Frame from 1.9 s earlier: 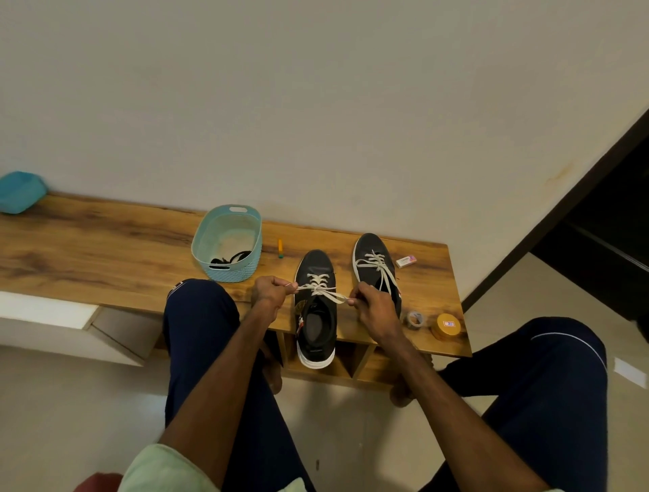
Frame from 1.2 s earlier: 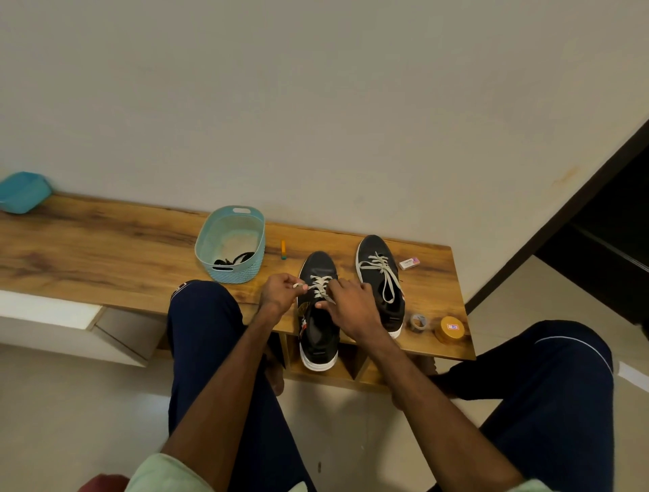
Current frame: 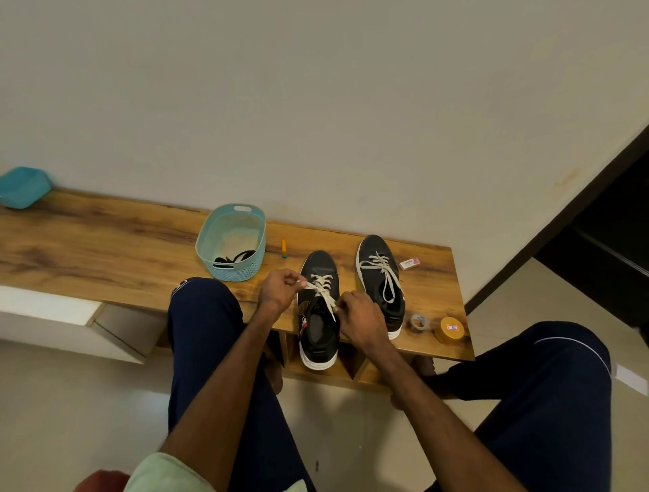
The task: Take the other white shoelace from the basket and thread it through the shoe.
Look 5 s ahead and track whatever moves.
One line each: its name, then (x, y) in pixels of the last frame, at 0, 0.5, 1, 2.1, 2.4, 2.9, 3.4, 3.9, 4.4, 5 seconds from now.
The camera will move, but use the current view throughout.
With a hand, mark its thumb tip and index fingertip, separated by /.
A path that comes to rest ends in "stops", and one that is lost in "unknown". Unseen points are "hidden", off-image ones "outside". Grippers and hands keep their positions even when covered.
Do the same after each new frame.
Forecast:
white shoelace: (322, 290) (320, 290) (322, 290) (321, 291) (321, 293) (319, 297) (320, 298) (321, 295) (321, 291) (328, 270)
left hand: (306, 284)/(305, 283) (289, 283)/(292, 286) (305, 284)/(299, 279) (304, 295)/(315, 271) (312, 293)/(313, 290) (317, 312)/(317, 314) (313, 316)/(319, 311) (311, 317)/(311, 310) (311, 319)/(304, 303) (331, 316)/(313, 283)
right hand: (334, 306)/(338, 305) (341, 297)/(345, 297) (343, 300)/(346, 299) (337, 308)/(339, 301) (331, 314)/(337, 309) (326, 331)/(321, 324) (328, 301)/(327, 284) (321, 304)/(312, 303) (317, 314)/(320, 304) (359, 305)/(363, 284)

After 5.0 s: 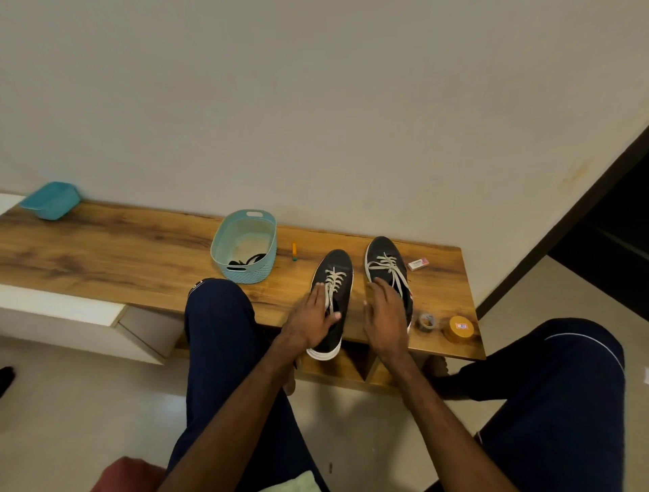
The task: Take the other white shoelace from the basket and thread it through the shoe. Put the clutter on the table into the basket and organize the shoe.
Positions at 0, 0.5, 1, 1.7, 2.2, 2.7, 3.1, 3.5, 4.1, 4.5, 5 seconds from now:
black sneaker with white sole: (331, 303) (331, 300) (329, 284) (331, 283) (330, 283) (337, 268) stops
black sneaker with white sole: (388, 283) (384, 285) (383, 287) (386, 293) (385, 288) (377, 274) stops
light teal plastic basket: (244, 246) (244, 246) (244, 246) (244, 246) (244, 246) (244, 246) (244, 246) (244, 246) (244, 246) (253, 252) (278, 271)
small clear jar: (427, 323) (427, 323) (427, 323) (427, 323) (427, 323) (427, 323) (427, 323) (421, 314) (412, 301) (336, 231) (272, 261)
left hand: (339, 315)/(322, 283) (337, 336)/(330, 296) (337, 316)/(331, 285) (340, 318)/(330, 271) (337, 318)/(332, 291) (335, 297)/(337, 282) (343, 299)/(346, 283) (337, 297)/(348, 283) (321, 277)/(315, 254) (266, 279)/(274, 269) (284, 304)/(292, 302)
right hand: (367, 303)/(371, 283) (377, 305)/(385, 294) (386, 273)/(384, 267) (401, 302)/(393, 294) (384, 302)/(389, 290) (367, 304)/(371, 284) (363, 303)/(369, 277) (410, 322)/(414, 303) (408, 311)/(413, 286) (335, 243)/(335, 224) (284, 272)/(278, 258)

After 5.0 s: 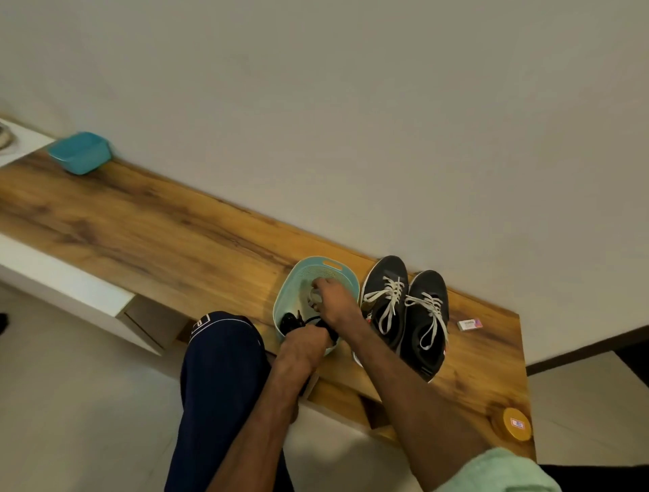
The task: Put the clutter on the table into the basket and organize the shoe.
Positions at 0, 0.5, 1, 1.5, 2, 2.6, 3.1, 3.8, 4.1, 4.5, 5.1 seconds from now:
light teal plastic basket: (313, 301) (320, 304) (325, 308) (327, 310) (324, 303) (326, 309) (315, 317) stops
small clear jar: (314, 296) (305, 307) stops
orange-lidded jar: (513, 424) (513, 424) (504, 420) (393, 300) (330, 299) (321, 315) stops
small white and pink box: (469, 325) (469, 325) (469, 325) (469, 325) (469, 325) (466, 324) (463, 357) (308, 288) (306, 287) stops
left hand: (316, 347)/(323, 343) (317, 348)/(324, 343) (340, 359)/(337, 345) (336, 361)/(328, 357) (334, 358)/(330, 358) (336, 365)/(337, 355) (330, 378)/(329, 366) (334, 382)/(334, 369) (336, 380)/(335, 366) (333, 384)/(330, 370) (332, 385)/(329, 372)
right hand: (321, 305)/(316, 285) (336, 297)/(328, 281) (479, 426)/(500, 411) (379, 318)/(389, 284) (340, 310)/(334, 289) (468, 338)/(473, 318) (463, 365)/(469, 345) (319, 294)/(316, 288) (313, 299)/(310, 297) (346, 276)/(339, 263) (342, 291)/(343, 291)

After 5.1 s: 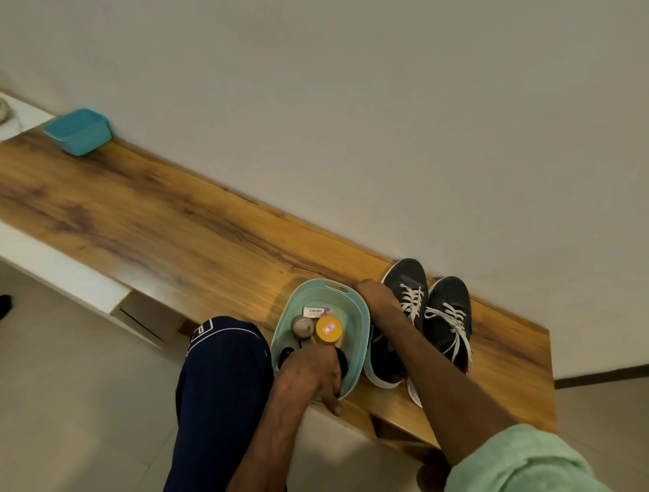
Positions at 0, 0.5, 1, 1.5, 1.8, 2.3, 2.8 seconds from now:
light teal plastic basket: (320, 334) (321, 332) (318, 334) (322, 330) (320, 285) (330, 257) (337, 256)
small orange tube: (345, 283) (350, 300) (342, 339) (360, 378) (360, 378) (360, 378) hidden
left hand: (341, 408)/(338, 392) (340, 403)/(337, 385) (339, 402)/(335, 384) (338, 393)/(337, 377) (331, 322)/(329, 315) (312, 296)/(298, 261) (392, 310)/(377, 278)
right hand: (355, 296)/(356, 296) (368, 284)/(359, 284) (358, 304)/(349, 301) (369, 300)/(364, 290) (339, 342)/(339, 316) (340, 314)/(349, 278) (425, 334)/(451, 313)

